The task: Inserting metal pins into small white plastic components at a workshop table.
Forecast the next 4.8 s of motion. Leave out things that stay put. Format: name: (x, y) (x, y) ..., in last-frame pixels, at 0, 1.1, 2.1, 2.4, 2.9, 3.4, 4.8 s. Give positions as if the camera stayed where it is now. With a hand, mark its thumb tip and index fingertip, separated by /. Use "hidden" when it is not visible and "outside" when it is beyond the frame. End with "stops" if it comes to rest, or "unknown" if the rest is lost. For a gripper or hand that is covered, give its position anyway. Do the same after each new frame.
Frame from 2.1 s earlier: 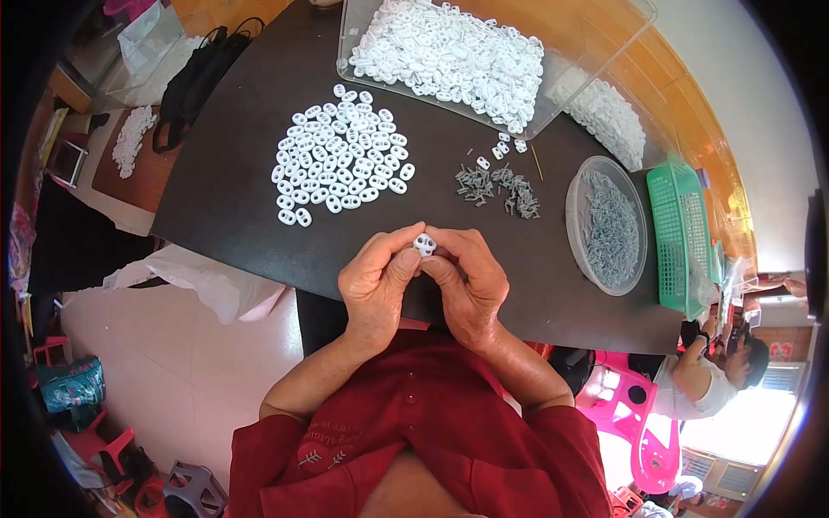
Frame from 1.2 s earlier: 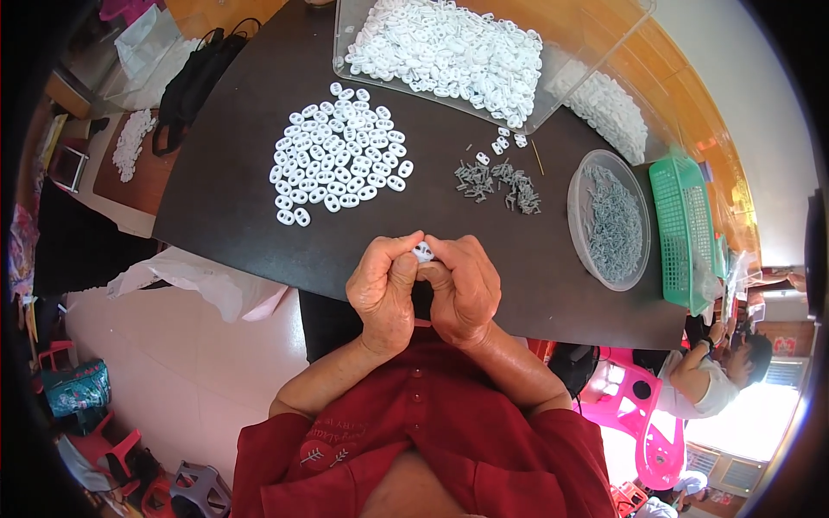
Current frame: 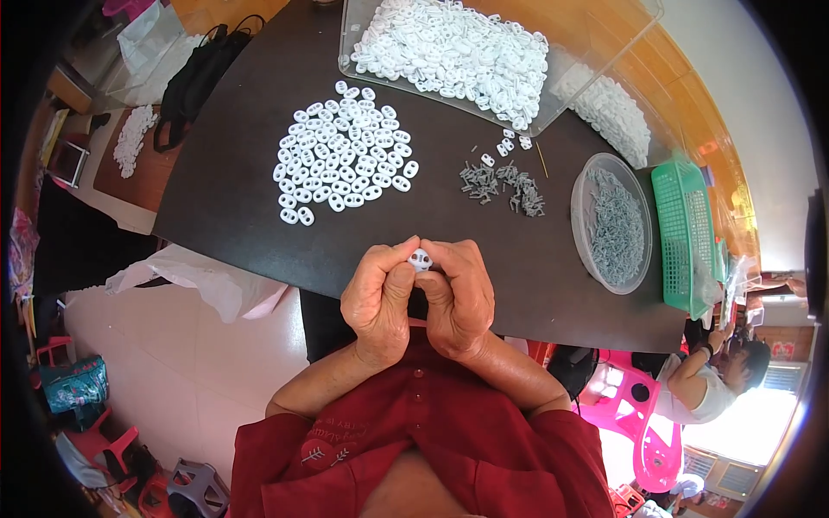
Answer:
left hand: (407, 264)/(411, 243) (410, 265)/(417, 242) (426, 274)/(422, 245) (426, 273)/(421, 244) (423, 273)/(422, 243) (422, 273)/(418, 243) (416, 268)/(419, 240)
right hand: (417, 267)/(430, 244) (433, 268)/(432, 249) (444, 266)/(439, 249) (445, 263)/(440, 251) (444, 260)/(438, 248) (438, 263)/(434, 249) (425, 273)/(433, 246)

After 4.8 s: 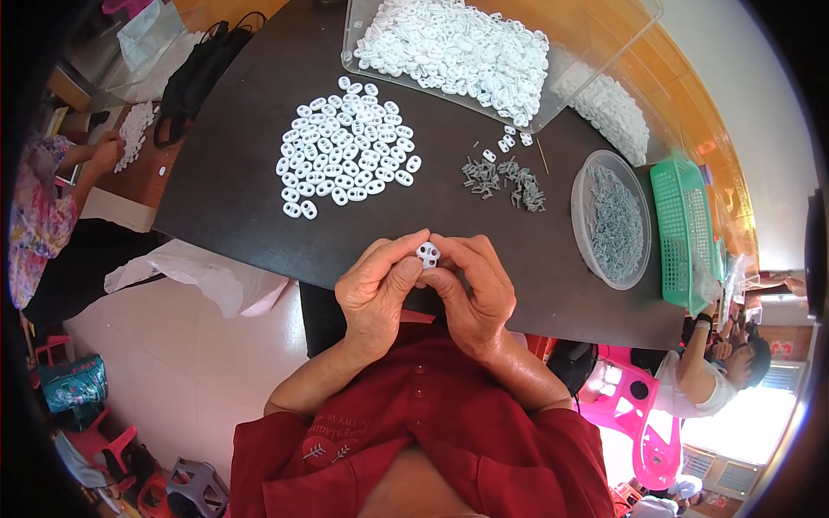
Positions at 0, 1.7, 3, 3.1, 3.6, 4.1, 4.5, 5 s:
white two-hole plastic cord lock: (427, 254) (446, 254) hidden hidden hidden hidden hidden hidden
left hand: (419, 261)/(422, 232) (428, 263)/(438, 239) (449, 132)/(452, 127) (452, 134)/(450, 125) (513, 200)/(507, 174) (498, 157)/(482, 147) (492, 150)/(492, 149) (481, 145)/(482, 140)
right hand: (428, 266)/(437, 239) (456, 258)/(462, 245) (587, 142)/(589, 134) (550, 153)/(553, 144) (517, 222)/(518, 215) (534, 227)/(537, 224) (536, 224)/(536, 218) (524, 219)/(524, 215)

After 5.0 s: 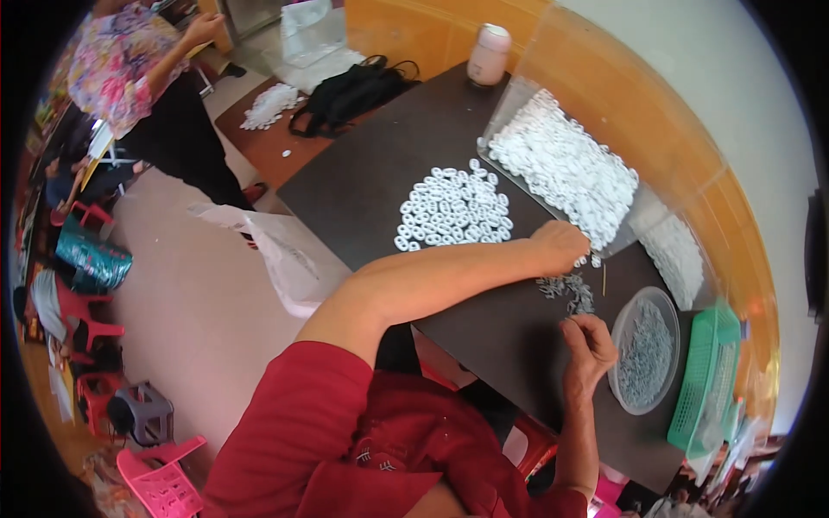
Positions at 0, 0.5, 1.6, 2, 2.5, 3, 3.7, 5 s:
small white plastic insert: hidden (507, 275) (502, 305) (493, 301) (499, 295) (492, 297) (493, 304) (489, 307)
small grey metal pin: hidden hidden hidden hidden (505, 297) (498, 309) stops
left hand: (565, 257)/(567, 254) (506, 271)/(505, 271) (501, 307)/(511, 293) (491, 300)/(498, 293) (499, 298)/(503, 285) (492, 299)/(497, 296) (492, 304)/(498, 300) (489, 309)/(492, 308)
right hand: (575, 326)/(577, 323) (546, 338)/(543, 329) (513, 316)/(515, 310) (515, 316)/(517, 308) (510, 303)/(510, 298) (507, 313)/(509, 310) (506, 317)/(513, 304) (498, 317)/(504, 306)

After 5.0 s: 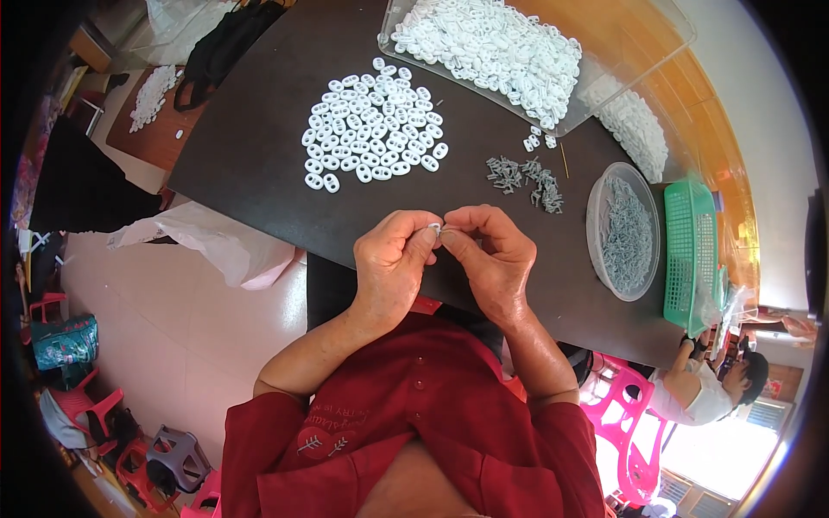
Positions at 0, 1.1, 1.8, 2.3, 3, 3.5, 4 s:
small white plastic insert: (434, 228) (438, 212) (437, 215) (437, 214) (442, 212) (431, 209) (438, 220)
small grey metal pin: (443, 229) (446, 214) (448, 217) (447, 216) (452, 215) (442, 211) (449, 221)
white oval plastic housing: hidden hidden hidden (474, 93) (479, 122) (478, 165) (463, 218)
left hand: (435, 229)/(438, 227) (438, 213)/(447, 210) (434, 215)/(442, 207) (434, 214)/(442, 206) (440, 214)/(449, 206) (427, 208)/(434, 203) (435, 220)/(443, 212)
right hand: (448, 235)/(452, 220) (455, 215)/(453, 214) (496, 92)/(488, 86) (485, 99)/(487, 90) (484, 130)/(475, 115) (486, 176)/(478, 155) (470, 228)/(462, 206)

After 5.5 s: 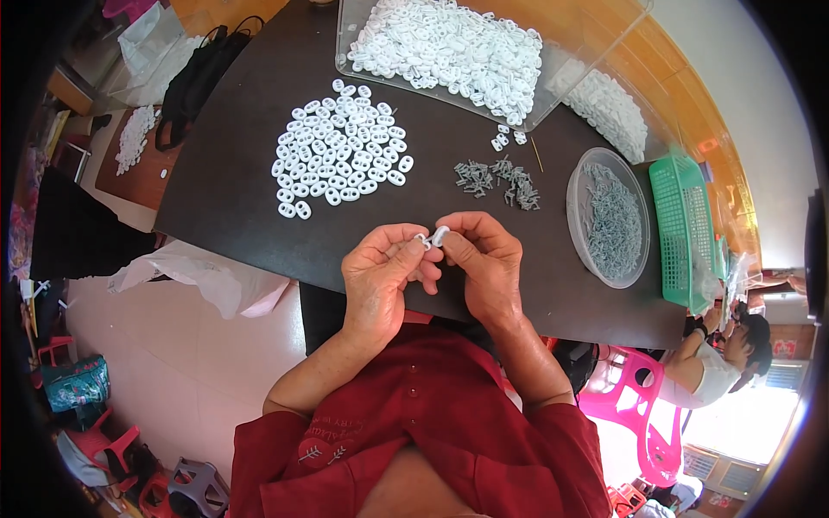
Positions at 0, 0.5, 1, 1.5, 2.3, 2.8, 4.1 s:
small white plastic insert: (422, 240) (420, 242) (417, 241) (420, 242) (426, 251) stops
white oval plastic housing: (440, 236) (438, 237) (434, 236) (429, 238) (428, 243) stops
left hand: (414, 238)/(423, 232) (414, 242)/(418, 232) (412, 243)/(416, 233) (419, 244)/(422, 235) (420, 250)/(425, 224) (419, 245)/(424, 227) (420, 255)/(422, 232)
right hand: (448, 233)/(443, 222) (447, 234)/(440, 219) (443, 233)/(436, 220) (438, 239)/(437, 228) (443, 241)/(437, 233) (434, 256)/(432, 231) (429, 259)/(435, 232)

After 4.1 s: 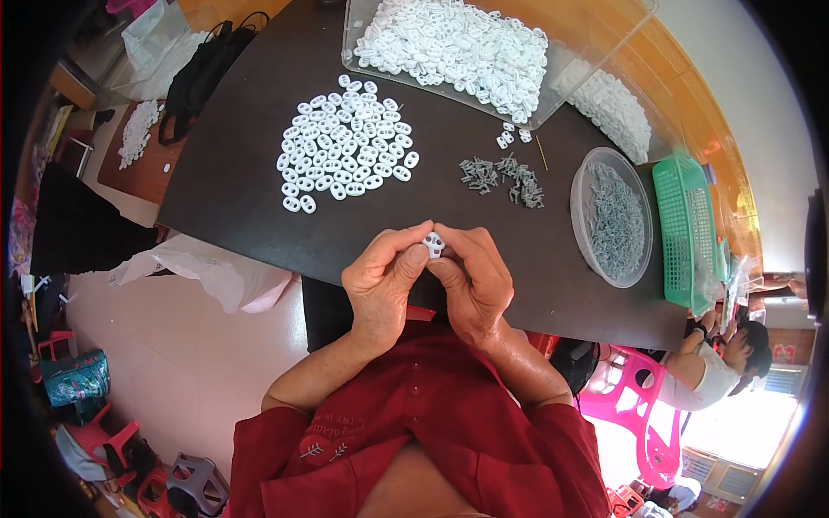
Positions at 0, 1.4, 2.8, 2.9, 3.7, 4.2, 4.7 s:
white oval plastic housing: (434, 242) (425, 250) (438, 245) (444, 245) (651, 94) (647, 96) hidden
left hand: (425, 251)/(427, 228) (418, 252)/(418, 235) (427, 250)/(429, 227) (431, 250)/(433, 227) (469, 138)/(494, 129) (498, 153)/(521, 147) (452, 122)/(470, 120)
right hand: (434, 255)/(440, 227) (420, 261)/(433, 233) (446, 252)/(449, 234) (450, 252)/(453, 234) (655, 96)/(653, 94) (652, 98)/(651, 101) (656, 100)/(655, 101)

